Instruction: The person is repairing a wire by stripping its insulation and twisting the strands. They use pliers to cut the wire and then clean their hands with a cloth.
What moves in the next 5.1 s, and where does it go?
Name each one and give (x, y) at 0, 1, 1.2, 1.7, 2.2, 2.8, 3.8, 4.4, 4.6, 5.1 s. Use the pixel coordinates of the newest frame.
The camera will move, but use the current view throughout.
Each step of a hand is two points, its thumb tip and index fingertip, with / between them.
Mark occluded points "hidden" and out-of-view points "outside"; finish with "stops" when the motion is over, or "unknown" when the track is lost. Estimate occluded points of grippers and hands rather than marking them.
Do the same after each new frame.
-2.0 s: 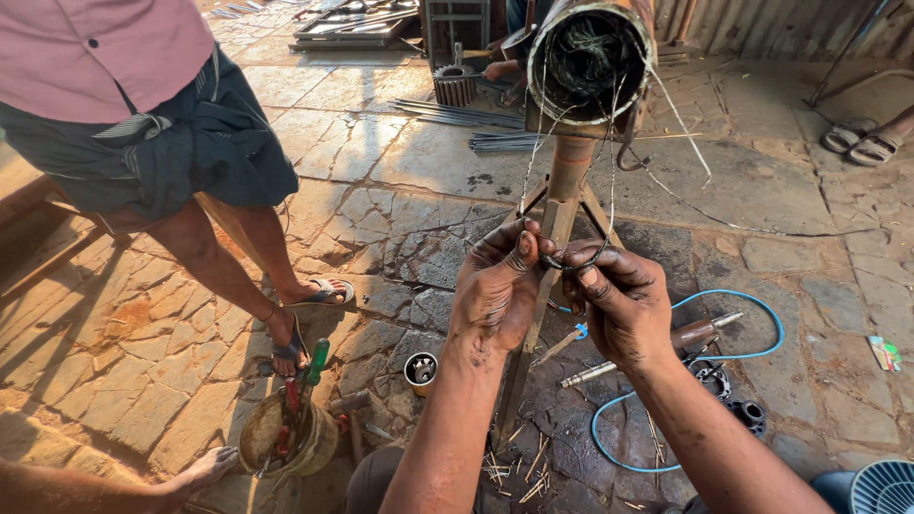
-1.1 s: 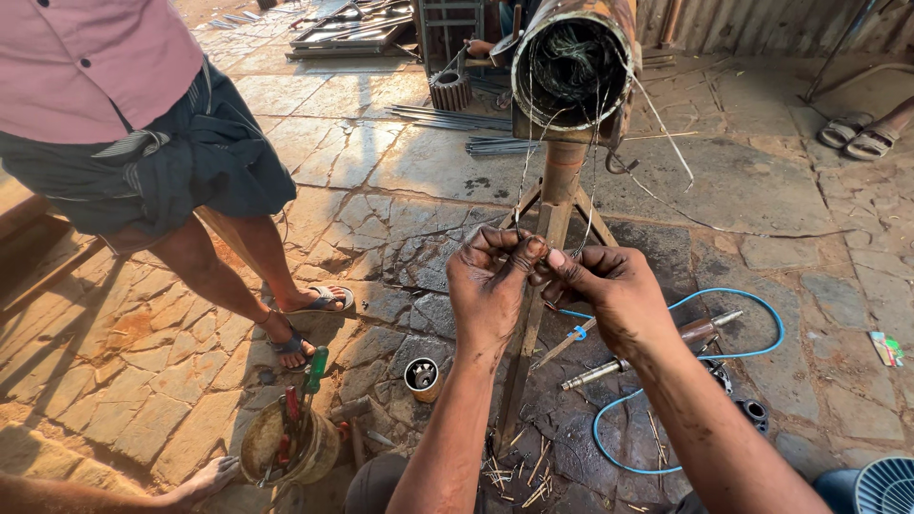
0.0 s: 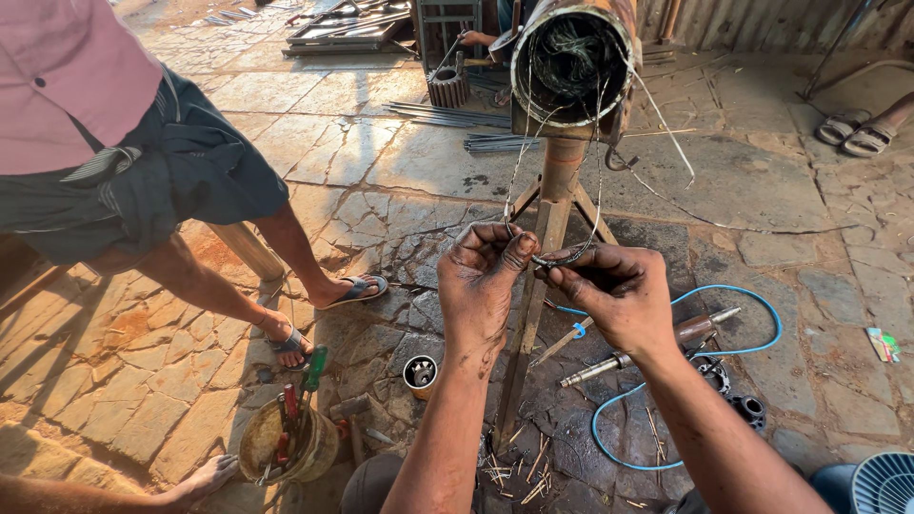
left hand: (531, 240)/(521, 235) (545, 255)/(540, 244) (543, 248)/(535, 239) (545, 255)/(544, 246) (544, 248)/(540, 236) (549, 266)/(553, 271) (537, 287)/(543, 262) (506, 262)/(524, 267) (514, 249)/(525, 262) (510, 242)/(520, 231)
right hand: (557, 277)/(555, 265) (567, 266)/(567, 241) (560, 275)/(561, 258) (567, 266)/(572, 252) (572, 273)/(562, 247) (558, 278)/(564, 263) (583, 263)/(573, 263) (577, 259)/(565, 244) (570, 253)/(561, 246) (566, 257)/(574, 230)

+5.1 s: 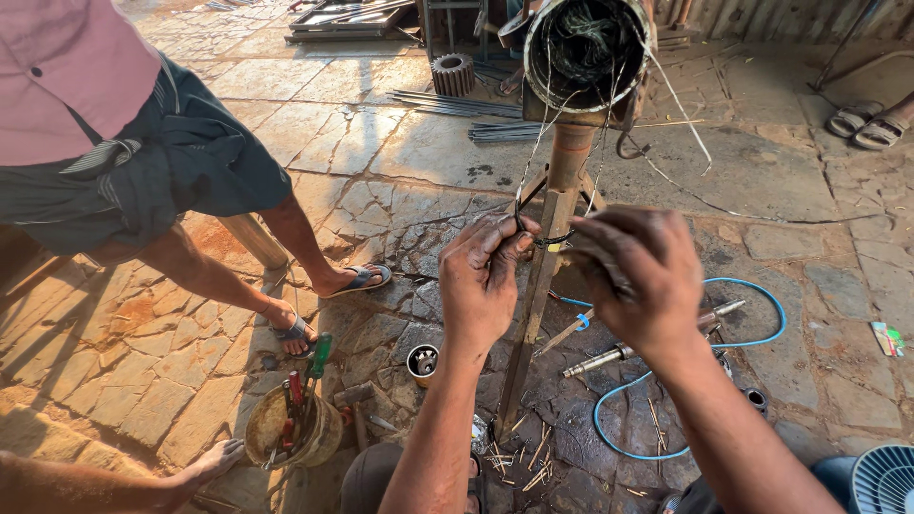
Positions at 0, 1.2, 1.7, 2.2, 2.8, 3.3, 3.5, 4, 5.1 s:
right hand: (576, 251)/(585, 224) (552, 247)/(563, 228) (554, 261)/(540, 229) (564, 254)/(538, 231) (577, 259)/(566, 232) (568, 274)/(574, 245) (570, 264)/(571, 240) (589, 266)/(581, 238) (588, 254)/(580, 241)

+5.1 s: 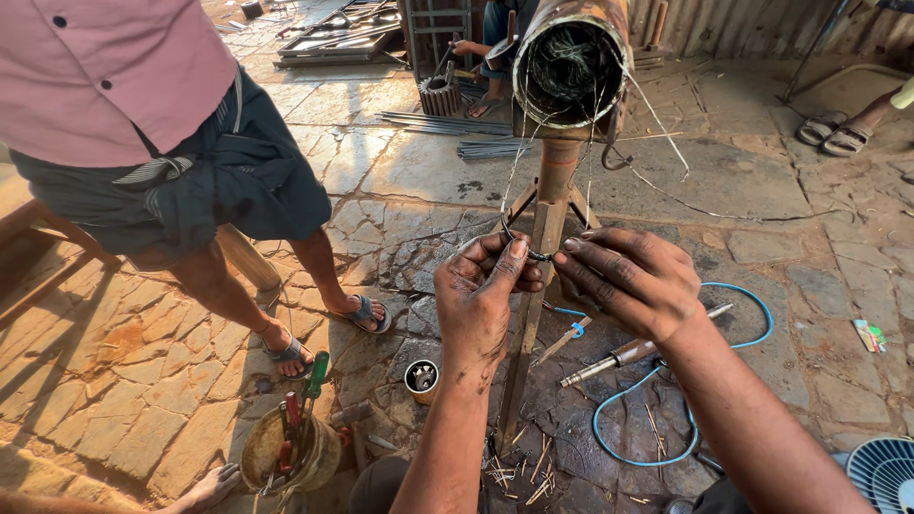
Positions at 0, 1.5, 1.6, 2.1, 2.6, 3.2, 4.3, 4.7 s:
left hand: (520, 245)/(528, 243) (542, 278)/(545, 274) (543, 276)/(549, 274) (476, 275)/(494, 294) (525, 267)/(525, 263) (531, 266)/(532, 260) (534, 274)/(530, 271) (526, 272)/(523, 276)
right hand: (571, 267)/(562, 255) (564, 275)/(555, 255) (563, 269)/(554, 250) (553, 274)/(536, 242) (548, 270)/(541, 247) (561, 274)/(547, 246) (561, 272)/(543, 237) (547, 270)/(536, 241)

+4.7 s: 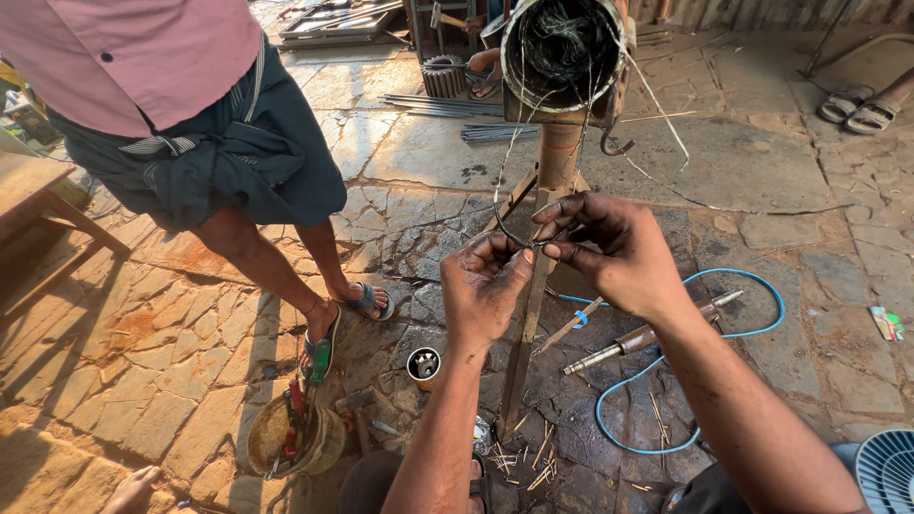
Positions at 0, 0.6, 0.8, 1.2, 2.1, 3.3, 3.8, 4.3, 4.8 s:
left hand: (531, 252)/(528, 257) (530, 246)/(522, 246) (518, 242)/(516, 229) (525, 257)/(528, 243) (505, 229)/(498, 215) (537, 247)/(536, 240) (533, 237)/(526, 259) (532, 254)/(531, 251) (523, 237)/(532, 226)
right hand: (553, 251)/(542, 221) (551, 253)/(543, 227) (553, 254)/(550, 227) (554, 253)/(552, 226) (543, 256)/(538, 234) (544, 265)/(544, 251) (546, 285)/(545, 272) (555, 258)/(548, 226) (548, 261)/(558, 227)

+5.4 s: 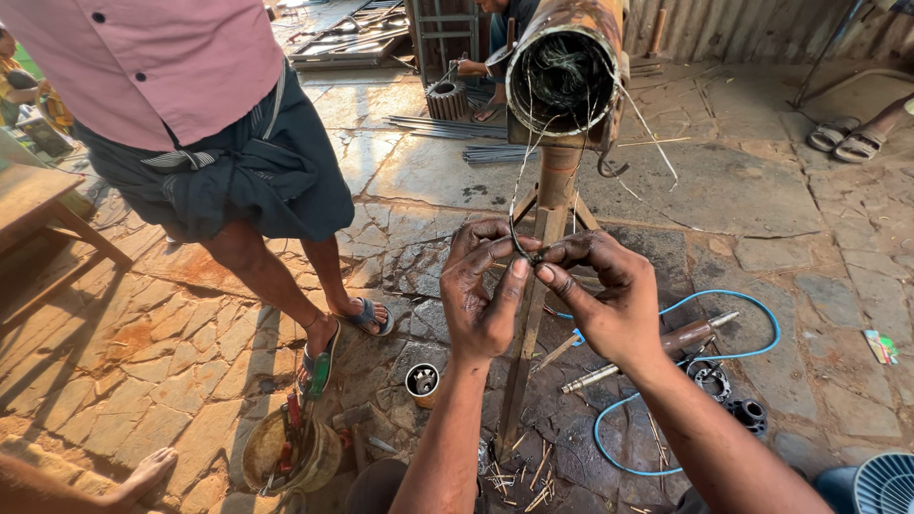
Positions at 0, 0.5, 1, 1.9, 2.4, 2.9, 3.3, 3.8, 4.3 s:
white winding wire loop with black taped splice: (534, 260) (530, 259) (547, 262) (543, 263) (542, 269) (550, 269) (546, 264) (547, 253) (544, 249)
left hand: (522, 264)/(531, 248) (524, 249)/(524, 234) (518, 268)/(532, 254) (522, 266)/(530, 258) (523, 273)/(528, 267) (532, 265)/(538, 269) (520, 260)/(524, 254) (526, 259)/(521, 246) (516, 255)/(508, 256)
right hand: (545, 275)/(550, 260) (520, 308)/(535, 296) (593, 285)/(604, 283) (571, 260)/(562, 245) (579, 263)/(568, 256) (576, 261)/(568, 251) (596, 258)/(587, 233) (570, 258)/(582, 245) (573, 262)/(565, 249)

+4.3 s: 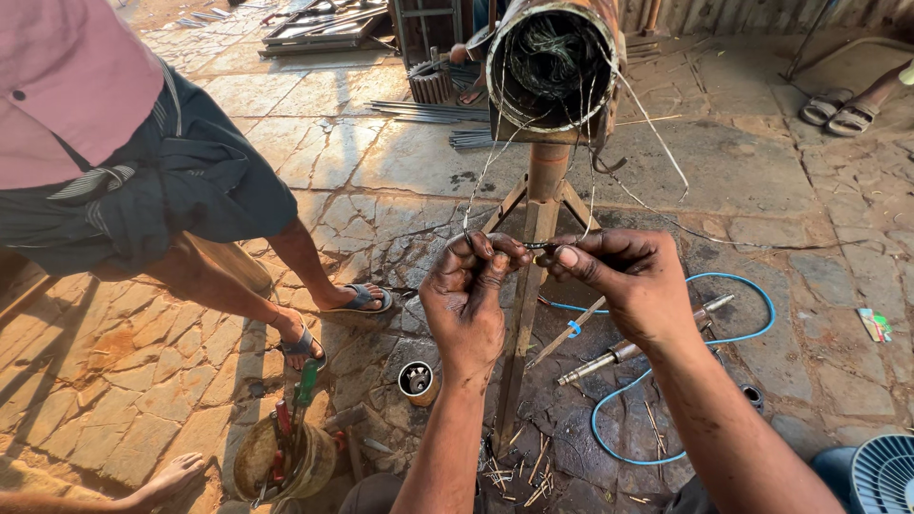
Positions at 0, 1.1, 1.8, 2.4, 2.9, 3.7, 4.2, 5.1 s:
white winding wire loop with black taped splice: (534, 246) (543, 276) (549, 289) (543, 283) (544, 258) (550, 259) (536, 256) (534, 251)
left hand: (505, 253)/(497, 254) (517, 280)/(516, 265) (520, 279)/(531, 267) (507, 274)/(509, 261) (499, 252)/(503, 237) (521, 249)/(523, 246) (512, 251)/(509, 220) (510, 247)/(509, 220)
right hand: (565, 258)/(556, 245) (571, 291)/(568, 274) (558, 307)/(573, 284) (599, 310)/(595, 298) (564, 264)/(557, 248) (581, 270)/(561, 251) (560, 265)/(556, 238) (571, 267)/(553, 245)

